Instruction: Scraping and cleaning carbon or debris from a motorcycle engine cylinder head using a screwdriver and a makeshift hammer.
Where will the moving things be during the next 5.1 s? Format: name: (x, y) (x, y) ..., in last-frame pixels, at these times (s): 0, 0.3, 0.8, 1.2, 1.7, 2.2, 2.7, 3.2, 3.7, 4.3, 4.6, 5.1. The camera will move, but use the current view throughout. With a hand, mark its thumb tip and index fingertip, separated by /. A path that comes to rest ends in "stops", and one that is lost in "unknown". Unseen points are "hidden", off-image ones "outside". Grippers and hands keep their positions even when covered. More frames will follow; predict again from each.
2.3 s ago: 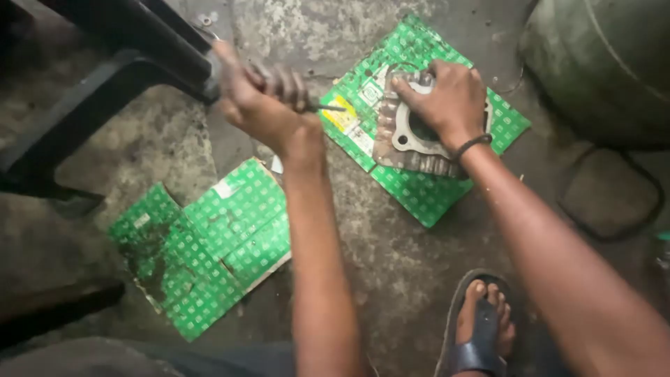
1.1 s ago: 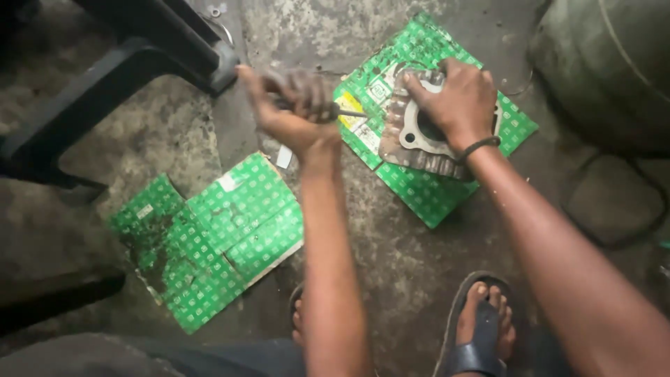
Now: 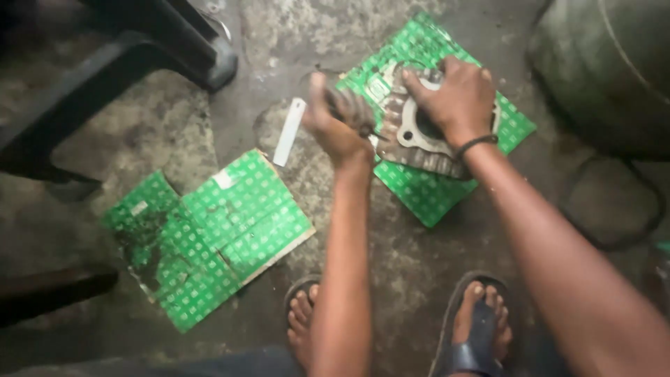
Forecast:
black-handled screwdriver: (352, 119) (361, 112) (369, 118) (361, 112) (368, 98) (344, 93) (332, 92) (383, 92) (347, 104) (321, 81) (327, 87) (350, 88)
left hand: (307, 77)/(334, 110) (317, 66)/(344, 99) (320, 68)/(349, 100) (313, 68)/(347, 103) (332, 43)/(358, 74) (321, 24)/(344, 47) (332, 49)/(338, 66) (388, 42)/(390, 64) (331, 43)/(347, 86) (334, 42)/(351, 72) (277, 16)/(305, 47) (310, 26)/(331, 63)
right hand: (405, 76)/(443, 71) (407, 71)/(442, 62) (405, 76)/(443, 74) (406, 70)/(445, 67) (408, 69)/(449, 73) (409, 70)/(445, 69) (405, 69)/(441, 73) (413, 75)/(450, 81) (407, 70)/(447, 75) (409, 63)/(449, 68) stops

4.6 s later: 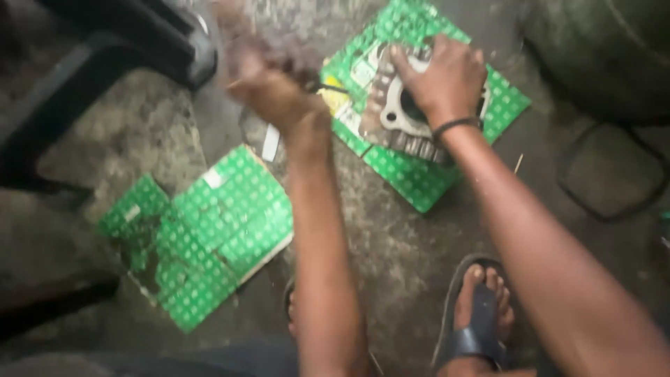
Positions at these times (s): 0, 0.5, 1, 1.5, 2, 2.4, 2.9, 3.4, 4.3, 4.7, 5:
black-handled screwdriver: (299, 82) (323, 81) (341, 85) (347, 99) (286, 78) (261, 70) (350, 76) (362, 59) (312, 68) (311, 31) (367, 70)
left hand: (240, 11)/(272, 42) (275, 19)/(301, 56) (330, 14)/(345, 48) (319, 37)/(331, 58) (209, 47)/(267, 71) (217, 23)/(256, 58) (341, 29)/(346, 56) outside/(360, 26) outside/(325, 29) outside (353, 14)/(357, 26)
right hand: (392, 52)/(435, 56) (390, 51)/(428, 51) (394, 53)/(433, 47) (396, 55)/(437, 58) (401, 47)/(441, 57) stops

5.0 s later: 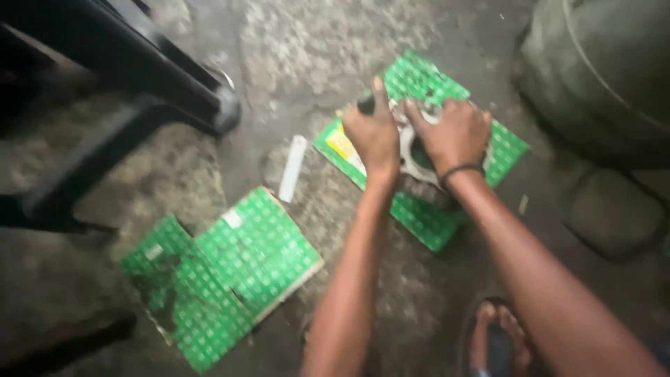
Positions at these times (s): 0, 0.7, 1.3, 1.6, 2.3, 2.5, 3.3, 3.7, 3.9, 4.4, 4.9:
black-handled screwdriver: (379, 126) (334, 141) (299, 134) (287, 138) (353, 147) (327, 139) (333, 137) (322, 133) (310, 140) (355, 145) (323, 121)
left hand: (367, 81)/(370, 88) (281, 103)/(302, 125) (259, 103)/(275, 130) (232, 102)/(265, 137) (296, 112)/(320, 134) (258, 108)/(293, 132) (293, 94)/(309, 119) (269, 90)/(290, 130) (242, 109)/(265, 137) (314, 104)/(317, 120) (317, 105)/(327, 102)
right hand: (411, 102)/(449, 111) (410, 101)/(444, 111) (406, 99)/(441, 111) (404, 99)/(438, 111) (399, 110)/(436, 112) (398, 109)/(437, 119) (409, 99)/(447, 115) (414, 94)/(444, 112) (412, 95)/(443, 114) (418, 97)/(446, 116) (430, 98)/(455, 117)

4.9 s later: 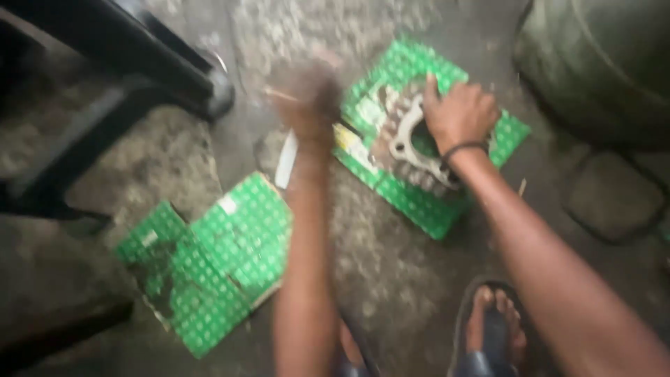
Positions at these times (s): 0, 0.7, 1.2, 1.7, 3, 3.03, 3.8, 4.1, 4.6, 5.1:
black-handled screwdriver: (322, 109) (291, 136) (273, 131) (288, 97) (326, 98) (314, 97) (299, 115) (345, 109) (286, 124) (297, 107)
left hand: (316, 92)/(326, 89) (232, 98)/(251, 114) (208, 100)/(238, 125) (314, 54)/(317, 70) (313, 57)/(325, 77) (292, 53)/(306, 77) (279, 60)/(293, 86) (310, 71)/(319, 92) (259, 66)/(278, 96) (251, 59)/(280, 82)

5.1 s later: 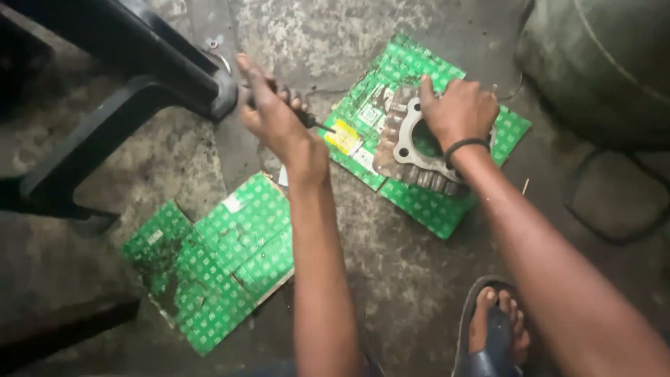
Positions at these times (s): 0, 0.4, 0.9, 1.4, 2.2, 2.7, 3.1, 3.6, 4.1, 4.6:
black-handled screwdriver: (293, 113) (319, 144) (285, 134) (343, 128) (358, 119) (359, 135) (366, 135) (296, 147) (299, 118) (356, 108)
finned metal engine cylinder: (432, 138) (431, 142) (428, 148) (430, 141) (434, 145) (435, 153) (440, 151) (431, 144) (430, 139) (428, 138)
left hand: (247, 66)/(276, 89) (264, 106)/(291, 128) (250, 89)/(282, 118) (311, 88)/(319, 126) (338, 80)/(349, 103) (335, 82)/(340, 105) (274, 88)/(275, 84) (224, 105)/(245, 103) (251, 80)/(273, 111) (305, 60)/(315, 92)
right hand: (421, 82)/(449, 101) (422, 83)/(447, 101) (420, 85)/(448, 105) (422, 84)/(450, 103) (426, 88)/(452, 107) (428, 89)/(452, 109) (433, 91)/(458, 111) (426, 83)/(449, 104) (425, 80)/(446, 100) (424, 79)/(446, 99)

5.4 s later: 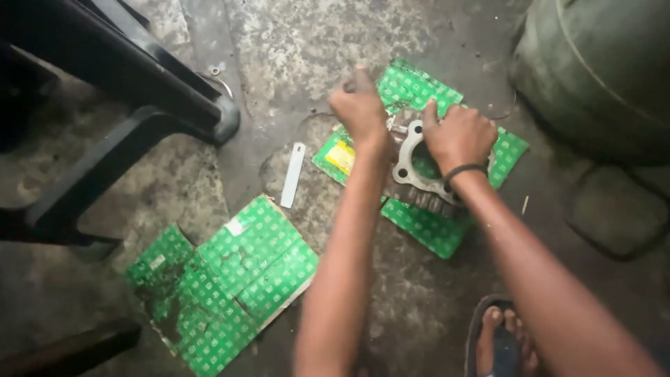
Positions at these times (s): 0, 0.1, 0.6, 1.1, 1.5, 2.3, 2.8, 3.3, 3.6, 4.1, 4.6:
black-handled screwdriver: (371, 109) (338, 104) (366, 108) (365, 103) (387, 98) (379, 91) (385, 80) (375, 98) (366, 83) (375, 105) (336, 105)
left hand: (311, 54)/(324, 74) (313, 53)/(328, 72) (323, 58)/(340, 81) (351, 58)/(360, 75) (389, 58)/(396, 83) (383, 45)/(382, 80) (413, 39)/(404, 62) (398, 45)/(403, 66) (394, 37)/(386, 78) (398, 59)/(390, 89) (364, 46)/(370, 77)
right hand: (432, 98)/(452, 117) (433, 98)/(453, 118) (431, 99)/(451, 118) (433, 104)/(452, 123) (437, 103)/(455, 122) (430, 101)/(449, 118) (425, 103)/(445, 117) (419, 103)/(440, 118) stops

